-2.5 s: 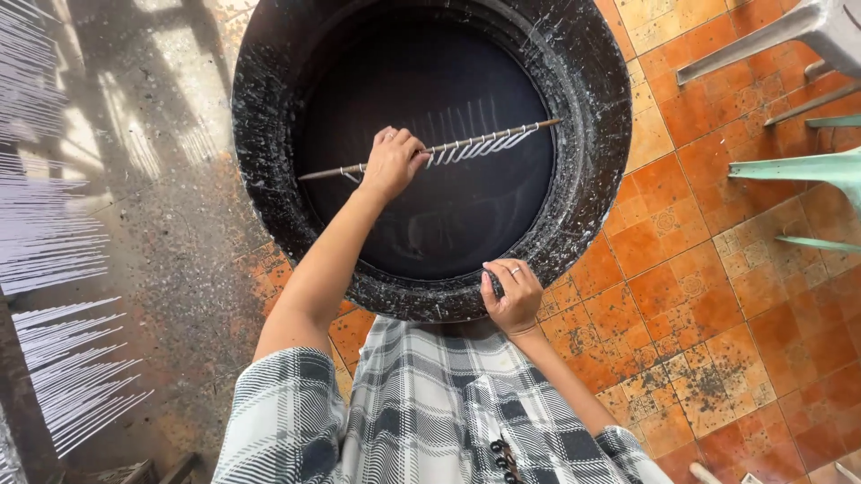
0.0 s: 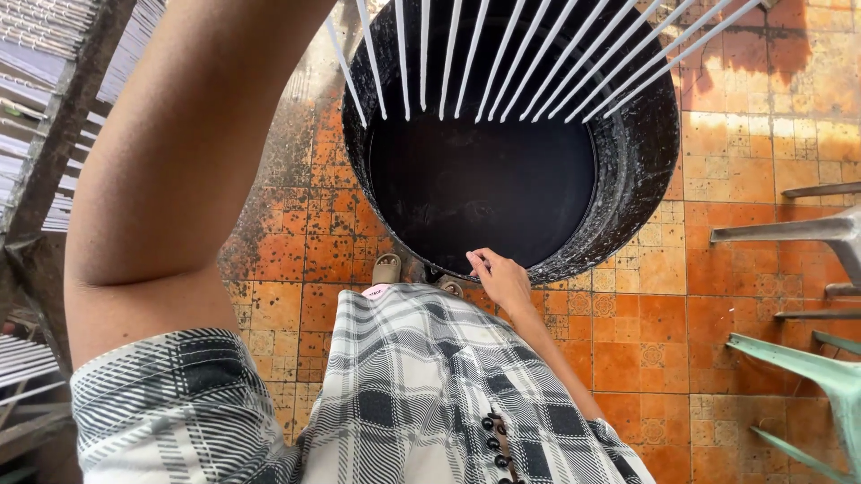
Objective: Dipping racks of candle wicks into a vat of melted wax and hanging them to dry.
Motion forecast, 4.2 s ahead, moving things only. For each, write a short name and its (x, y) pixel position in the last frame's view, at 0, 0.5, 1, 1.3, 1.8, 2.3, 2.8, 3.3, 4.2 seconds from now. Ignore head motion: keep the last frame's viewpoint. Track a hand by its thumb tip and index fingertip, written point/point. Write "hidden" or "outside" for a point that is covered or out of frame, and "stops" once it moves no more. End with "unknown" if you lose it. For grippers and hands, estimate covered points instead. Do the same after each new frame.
wooden rod with white candle wicks: hidden hidden (585, 66) (532, 137) (509, 174) (503, 186) (486, 184) (467, 171) (467, 134)
right hand: (470, 255)/(470, 259) (472, 257)/(472, 247) (476, 255)/(475, 252) (492, 250)/(507, 270) (497, 246)/(504, 244) (514, 195)/(518, 178) (504, 193)/(503, 182) (492, 182)/(490, 171) (488, 144)/(488, 134)

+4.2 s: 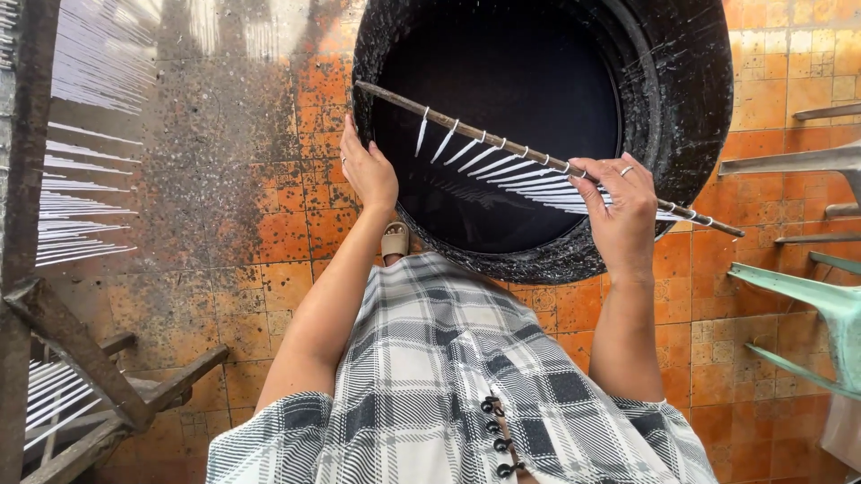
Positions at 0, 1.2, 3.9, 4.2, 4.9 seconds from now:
wooden rod with white candle wicks: (545, 164) (505, 146) hidden (669, 100) (540, 157)
right hand: (572, 175)/(572, 165) (519, 157)/(521, 148) unknown

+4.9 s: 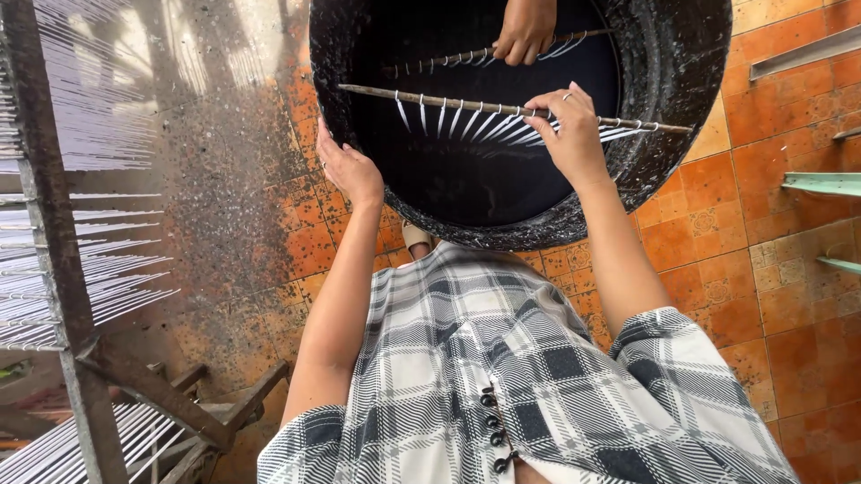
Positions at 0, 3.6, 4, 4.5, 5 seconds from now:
wooden rod with white candle wicks: (514, 114) (594, 41) (536, 94) (503, 136) (502, 147)
right hand: (526, 117)/(529, 109) (624, 44)/(632, 15) (560, 105)/(556, 84) (515, 145)/(517, 135) (510, 154)/(511, 145)

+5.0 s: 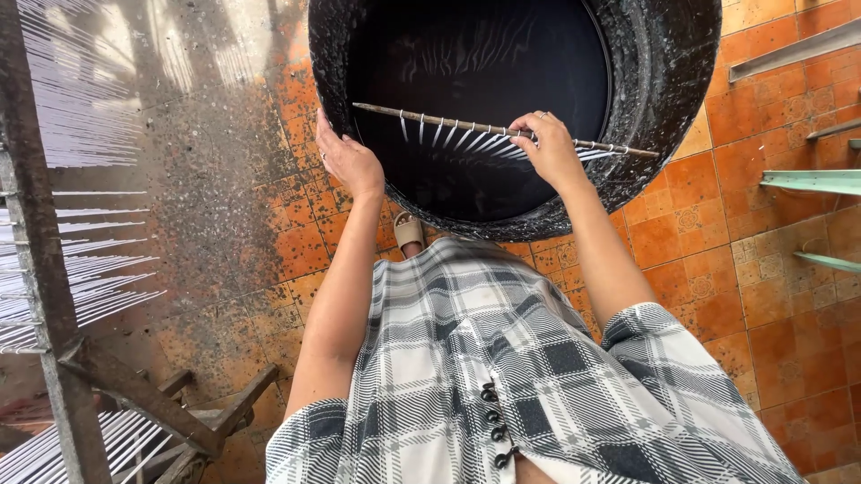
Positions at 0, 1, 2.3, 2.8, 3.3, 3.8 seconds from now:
wooden rod with white candle wicks: (503, 133) (564, 115) (491, 131) (489, 80) (486, 87) (492, 80)
left hand: (344, 140)/(318, 112) (461, 100)/(468, 86) (392, 170)/(354, 159) (392, 161)/(357, 145) (391, 157)/(362, 137) (392, 161)/(366, 140)
right hand: (511, 140)/(512, 131) (580, 123)/(583, 104) (509, 136)/(509, 127) (504, 88)/(505, 80) (499, 95)/(500, 87) (505, 90)/(507, 81)

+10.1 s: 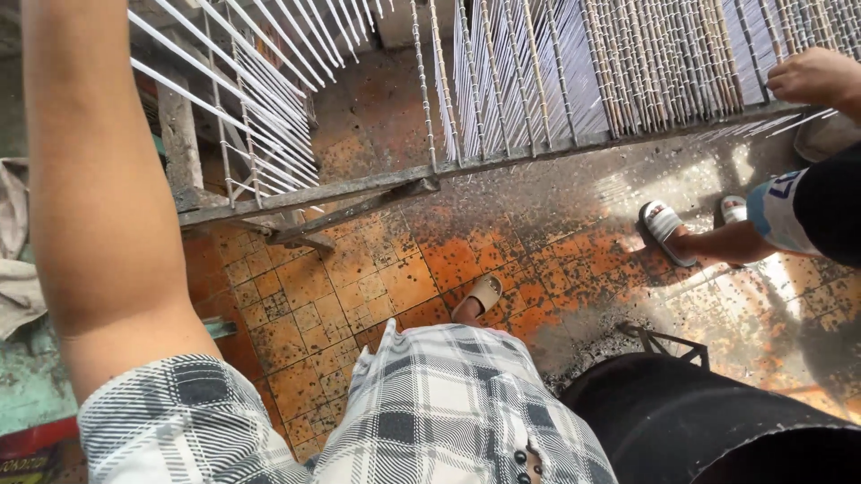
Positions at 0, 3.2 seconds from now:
wooden rod with white candle wicks: (249, 60) (362, 125)
left hand: (85, 116)/(64, 111) (321, 210)/(321, 199)
right hand: (796, 95)/(775, 98) outside

